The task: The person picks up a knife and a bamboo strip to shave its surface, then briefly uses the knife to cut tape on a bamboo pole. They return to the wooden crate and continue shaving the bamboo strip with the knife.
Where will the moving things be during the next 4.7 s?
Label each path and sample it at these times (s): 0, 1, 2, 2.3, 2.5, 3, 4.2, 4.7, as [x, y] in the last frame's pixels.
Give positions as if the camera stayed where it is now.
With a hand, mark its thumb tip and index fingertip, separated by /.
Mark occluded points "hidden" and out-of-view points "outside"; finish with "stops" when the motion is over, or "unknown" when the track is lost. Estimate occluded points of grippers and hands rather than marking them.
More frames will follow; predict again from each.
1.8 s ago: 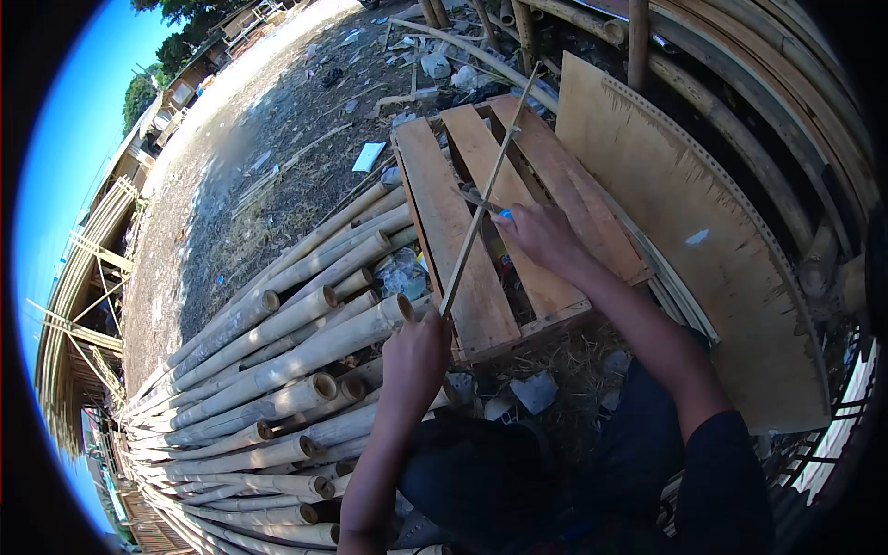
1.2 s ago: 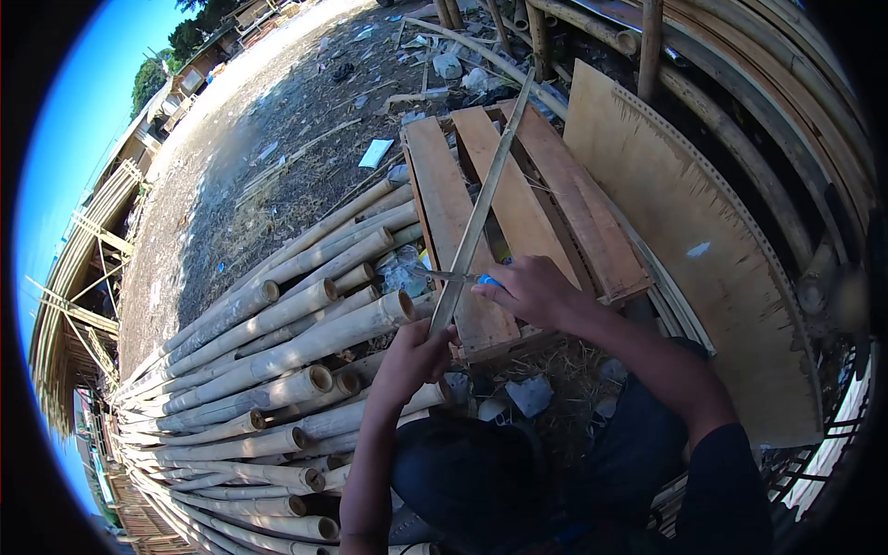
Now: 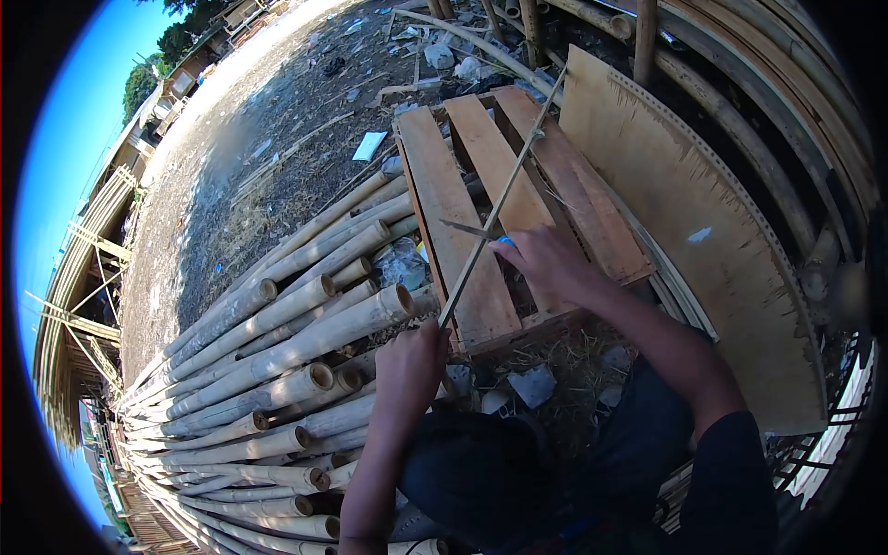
thin bamboo strip: [491, 219] [495, 216] [476, 218] [471, 220] stops
knife with blue handle: [494, 237] [515, 210] [503, 201] [471, 288] [500, 218] [505, 205] [475, 265] [476, 275]
left hand: [446, 334]/[432, 339] [445, 333]/[432, 341] [441, 333]/[444, 353] [443, 333]/[445, 350] stops
right hand: [498, 241]/[522, 253] [511, 220]/[541, 235] [505, 208]/[528, 219] [471, 285]/[504, 288] [504, 218]/[531, 232] [510, 209]/[536, 229] [474, 271]/[505, 276] [476, 273]/[505, 273]

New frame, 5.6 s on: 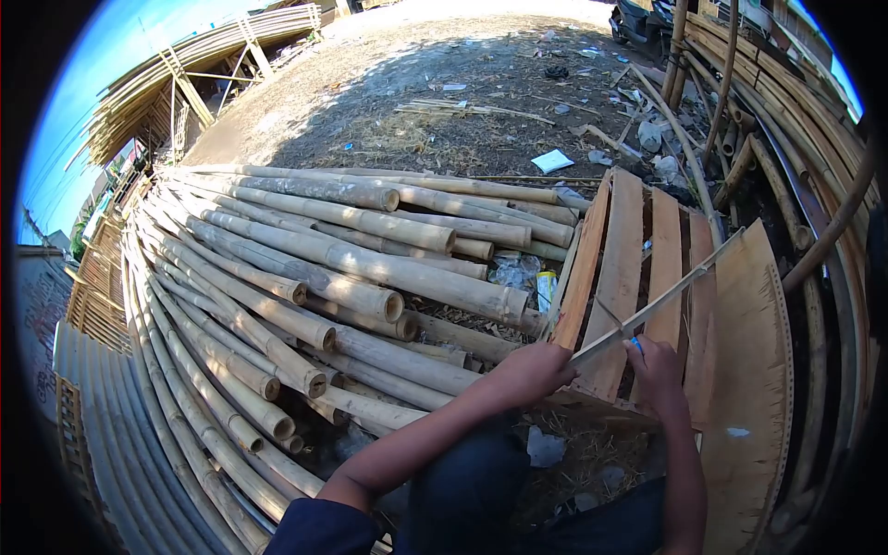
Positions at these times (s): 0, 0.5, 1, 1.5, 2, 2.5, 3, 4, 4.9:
knife with blue handle: [629, 334] [634, 333] [643, 324] [674, 304] [671, 304] [643, 326] [699, 309] [690, 311] [671, 310]
left hand: [577, 369]/[555, 371] [576, 372]/[554, 377] [570, 375]/[551, 376] [561, 390]/[538, 399] [562, 386]/[546, 394] [557, 386]/[536, 391] [542, 391]/[528, 403] [553, 386]/[536, 382] [553, 377]/[541, 391]
right hand: [627, 342]/[639, 355] [640, 333]/[646, 346] [644, 326]/[653, 340] [671, 310]/[675, 324] [667, 311]/[673, 329] [643, 335]/[652, 349] [690, 314]/[695, 326] [687, 313]/[686, 331] [669, 317]/[673, 334]

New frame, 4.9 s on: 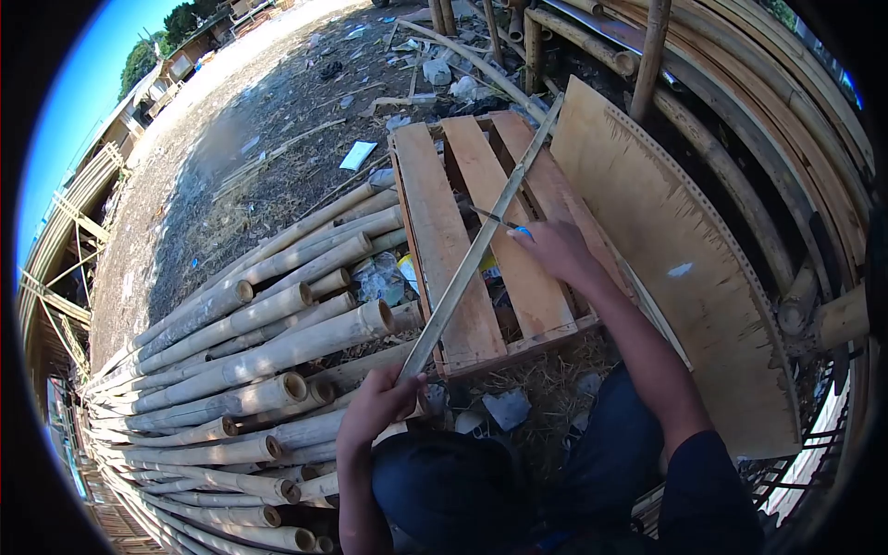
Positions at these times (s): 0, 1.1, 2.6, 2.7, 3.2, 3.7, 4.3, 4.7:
knife with blue handle: [511, 226] [527, 215] [517, 220] [514, 215] [530, 195] [505, 233] [530, 198] [523, 207]
left hand: [422, 375]/[422, 393] [411, 396]/[405, 415] [411, 399]/[404, 416] [408, 394]/[403, 410] [411, 402]/[407, 418] [409, 400]/[404, 419] [416, 403]/[411, 421] [409, 401]/[405, 419]
right hand: [511, 235]/[531, 245] [523, 224]/[545, 232] [515, 228]/[535, 237] [513, 225]/[534, 232] [524, 210]/[544, 219] [504, 234]/[522, 245] [527, 204]/[548, 214] [519, 213]/[542, 224]

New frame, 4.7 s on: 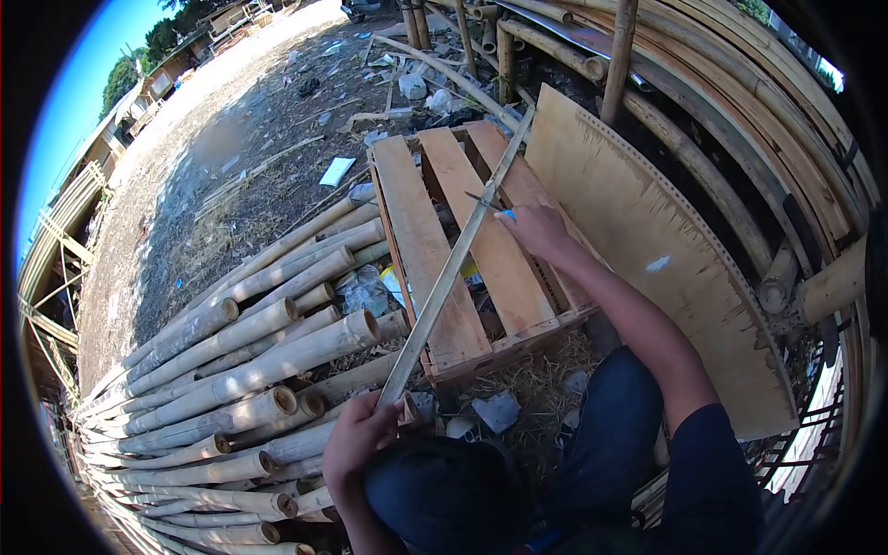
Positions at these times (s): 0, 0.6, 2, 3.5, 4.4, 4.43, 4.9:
left hand: [400, 401]/[397, 420] [401, 403]/[394, 414] [356, 397]/[367, 415] [406, 411]/[396, 416] stops
right hand: [496, 217]/[518, 226] [512, 207]/[525, 214] [503, 232]/[513, 230] [500, 214]/[517, 227] [501, 210]/[520, 222] [498, 214]/[518, 226] [496, 218]/[516, 231]

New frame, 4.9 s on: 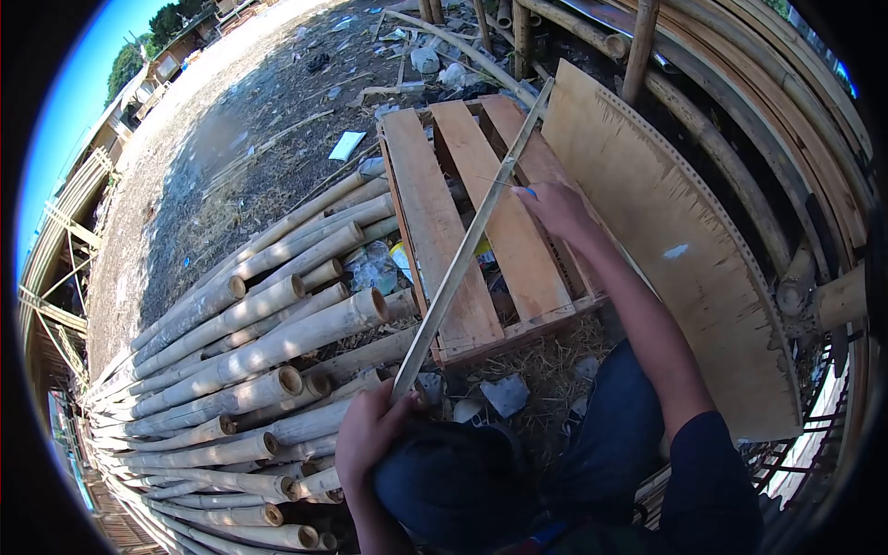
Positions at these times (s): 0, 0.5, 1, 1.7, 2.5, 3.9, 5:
knife with blue handle: [516, 189] [515, 186] [514, 193] [508, 196] [519, 187] [492, 229] [514, 194]
right hand: [512, 196]/[532, 211] [507, 201]/[529, 207] [515, 198]/[535, 205] [510, 198]/[529, 208] [518, 196]/[535, 206] [494, 230]/[521, 238] [512, 189]/[534, 209]

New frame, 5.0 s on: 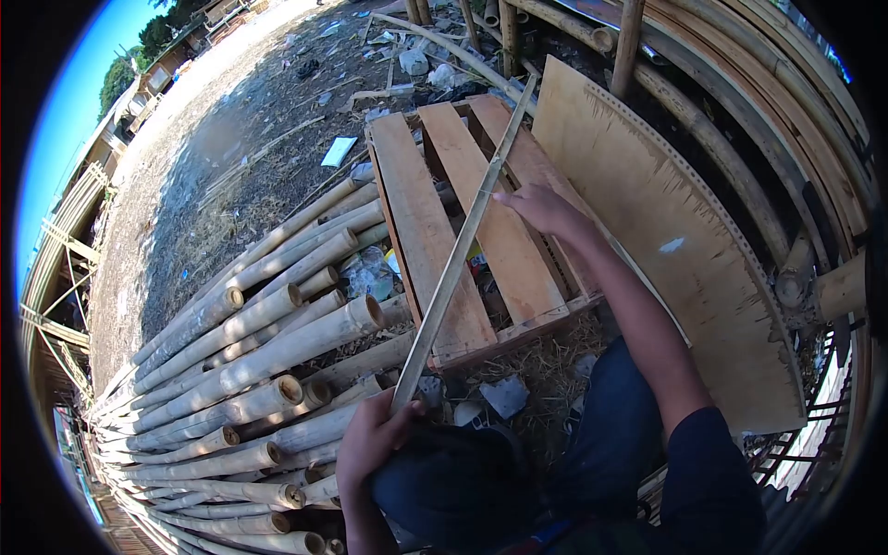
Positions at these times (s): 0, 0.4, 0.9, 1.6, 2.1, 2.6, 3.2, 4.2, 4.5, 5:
knife with blue handle: [504, 196] [513, 178] [502, 209] [512, 188] [503, 197] [505, 195] [519, 179] [465, 267] [474, 252] [477, 255]
left hand: [415, 402]/[416, 416] [418, 405]/[413, 415] [421, 404]/[406, 417] [419, 403]/[402, 412] [422, 405]/[401, 413] [422, 406]/[402, 416] [422, 405]/[401, 412] [405, 390]/[390, 398] stops
right hand: [501, 191]/[525, 210] [505, 190]/[527, 201] [499, 203]/[525, 221] [504, 191]/[527, 205] [499, 197]/[526, 213] [508, 189]/[532, 205] [513, 183]/[536, 198] [459, 271]/[503, 284] [470, 259]/[507, 273] [473, 261]/[519, 274]

